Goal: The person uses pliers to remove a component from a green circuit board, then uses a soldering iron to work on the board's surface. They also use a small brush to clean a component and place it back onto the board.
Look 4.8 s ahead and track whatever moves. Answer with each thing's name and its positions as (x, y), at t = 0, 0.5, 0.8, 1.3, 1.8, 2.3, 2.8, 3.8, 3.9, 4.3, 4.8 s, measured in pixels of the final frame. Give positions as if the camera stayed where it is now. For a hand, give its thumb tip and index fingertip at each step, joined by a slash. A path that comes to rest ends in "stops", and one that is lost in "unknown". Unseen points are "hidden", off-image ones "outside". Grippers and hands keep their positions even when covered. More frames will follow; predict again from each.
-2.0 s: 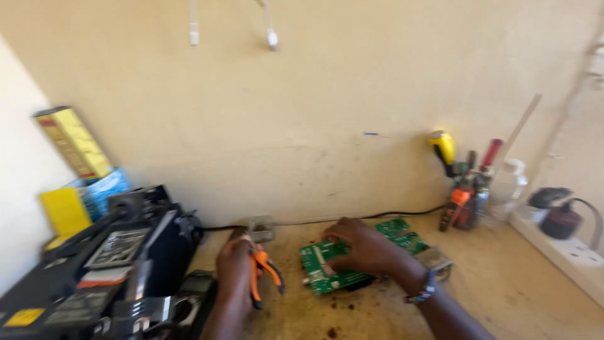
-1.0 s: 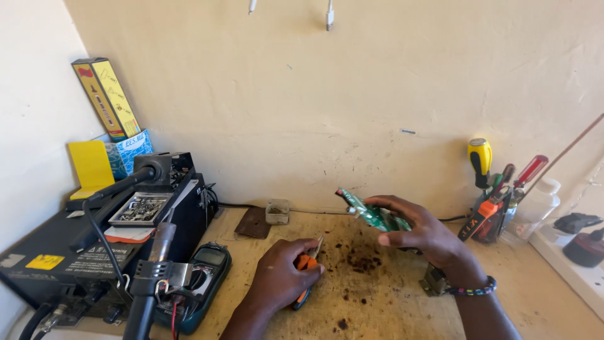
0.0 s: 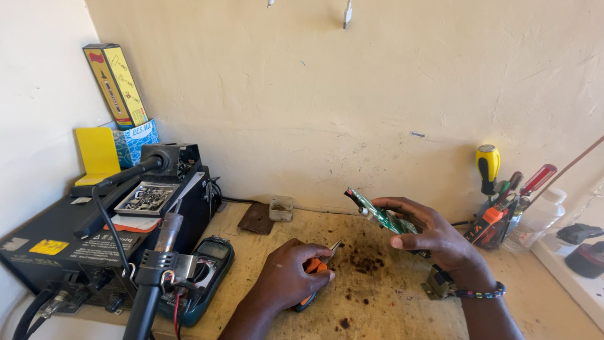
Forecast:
orange-handled pliers: (318, 268) (322, 260) (317, 258) (316, 259) (318, 257) (318, 257) (319, 258) (318, 255) (320, 253) stops
green circuit board: (387, 219) (382, 244) (379, 249) (378, 255) (379, 256) (380, 256) (380, 257) (380, 256) (382, 257) (385, 254) (389, 254)
left hand: (332, 274)/(330, 253) (332, 278)/(331, 247) (324, 269)/(319, 247) (324, 269)/(324, 252) (325, 266)/(321, 251) (324, 266)/(322, 250) (322, 266)/(322, 252) (322, 263)/(320, 248) (322, 260)/(322, 247) (326, 257)/(325, 243) (328, 258)/(324, 244)
right hand: (392, 242)/(373, 207) (383, 275)/(360, 233) (374, 286)/(355, 237) (377, 296)/(354, 243) (385, 295)/(354, 244) (385, 297)/(354, 245) (383, 296)/(353, 244) (384, 296)/(353, 244) (387, 298)/(356, 246) (358, 280)/(357, 242) (361, 282)/(361, 241)

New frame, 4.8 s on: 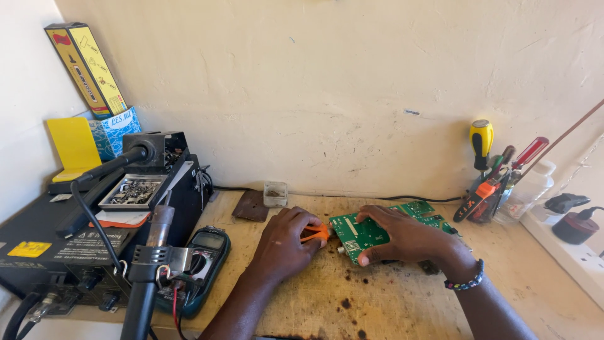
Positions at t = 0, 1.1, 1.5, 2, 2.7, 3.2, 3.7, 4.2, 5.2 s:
green circuit board: (385, 233) (388, 228) (390, 228) (392, 227) (397, 228) (398, 229) (389, 229) (381, 200) (380, 197)
left hand: (324, 241)/(319, 227) (321, 242)/(320, 229) (322, 240)/(329, 223) (314, 235)/(326, 222) (316, 235)/(324, 218) (318, 239)/(326, 220) (325, 234)/(325, 215) (323, 231)/(322, 217) (322, 230)/(320, 216)
right hand: (359, 262)/(357, 222) (349, 262)/(357, 219) (351, 258)/(358, 216) (351, 253)/(354, 210) (356, 257)/(360, 212) (358, 254)/(362, 212) (353, 259)/(352, 215) (378, 205)/(360, 206) (363, 192)/(363, 200)

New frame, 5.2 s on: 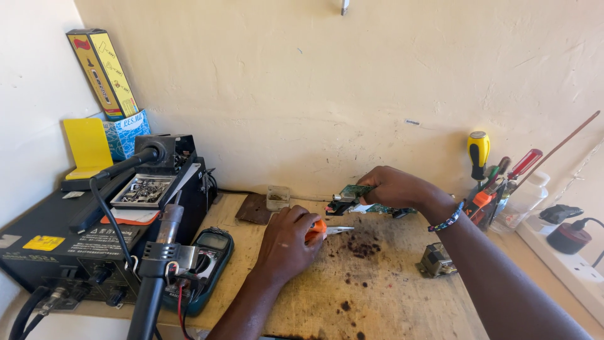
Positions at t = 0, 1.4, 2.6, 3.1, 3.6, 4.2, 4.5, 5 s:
orange-handled pliers: (319, 229) (298, 223) (302, 218) (301, 215) (300, 214) (309, 224) stops
green circuit board: (377, 204) (380, 207) (382, 206) (383, 205) (378, 207) (391, 216) (391, 220) (392, 230)
left hand: (320, 234)/(319, 221) (295, 236)/(299, 220) (298, 230)/(305, 215) (289, 233)/(301, 216) (295, 234)/(304, 215) (311, 238)/(309, 223) (304, 227)/(310, 230) (304, 232)/(311, 238)
right hand: (361, 199)/(361, 207) (362, 208)/(352, 208) (362, 206)/(350, 204) (359, 205)/(348, 199) (355, 207)/(342, 200) (369, 223)/(350, 208) (366, 232)/(349, 217) (357, 253)/(347, 223)

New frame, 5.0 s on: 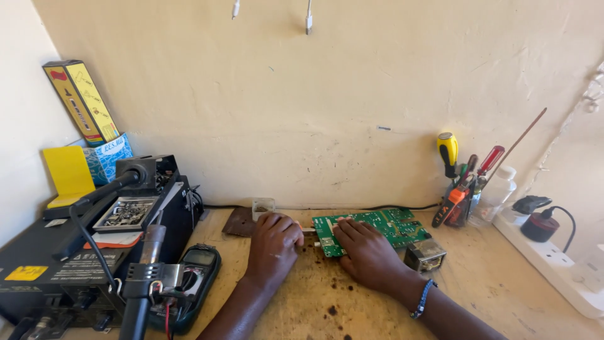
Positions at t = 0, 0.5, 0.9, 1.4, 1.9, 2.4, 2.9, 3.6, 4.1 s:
orange-handled pliers: (300, 230) (293, 232) (296, 229) (297, 228) (297, 227) (294, 228) (286, 232) (294, 238) (293, 237)
small metal transformer block: (426, 256) (426, 256) (426, 256) (420, 251) (374, 213) (369, 222) stops
left hand: (292, 239)/(299, 245) (283, 223)/(283, 219) (288, 226)/(290, 223) (290, 227)/(290, 219) (291, 225)/(291, 219) (288, 222)/(290, 219) (288, 241)/(288, 224) (294, 235)/(289, 242) (293, 234)/(289, 244)
right hand: (345, 256)/(333, 228) (333, 267)/(335, 226) (344, 250)/(360, 203) (411, 268)/(415, 254) (385, 226)/(360, 213) (368, 223)/(343, 197) (287, 223)/(275, 221) (56, 293)/(30, 288) (69, 289)/(30, 289)

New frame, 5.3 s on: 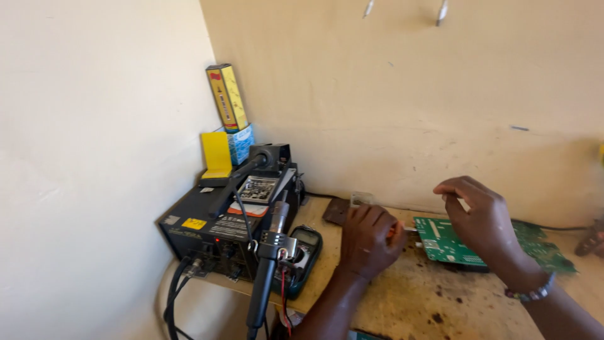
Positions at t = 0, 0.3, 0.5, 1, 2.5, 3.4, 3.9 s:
right hand: (451, 196)/(436, 193) (310, 234)/(290, 240) (229, 262)/(217, 272) (222, 316)/(224, 315) (226, 314)/(228, 307) (224, 312)/(228, 300) (257, 262)/(253, 256)

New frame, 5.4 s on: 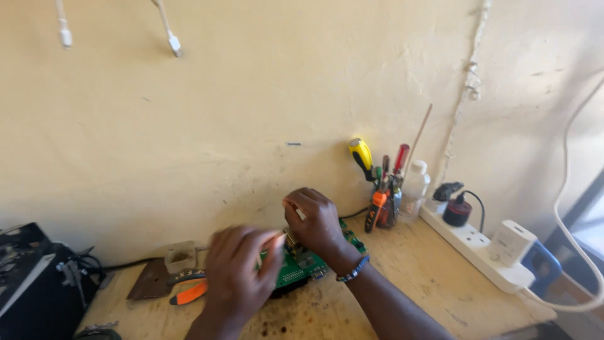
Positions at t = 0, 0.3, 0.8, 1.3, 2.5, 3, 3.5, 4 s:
thin metal tweezers: hidden hidden hidden hidden (219, 205) (235, 223) (281, 206) (294, 216)
left hand: (278, 238)/(278, 236) (388, 187)/(390, 181) (388, 190)/(391, 179) (391, 195)/(394, 183) (200, 232)/(201, 228) (212, 254)/(217, 248) (223, 266)/(236, 259) (194, 247)/(157, 251)
right hand: (289, 203)/(286, 206) (292, 205)/(292, 210) (291, 204)/(288, 209) (291, 206)/(290, 213) (276, 215)/(269, 214) (244, 232)/(226, 218) (267, 204)/(267, 199) (281, 209)/(279, 203)

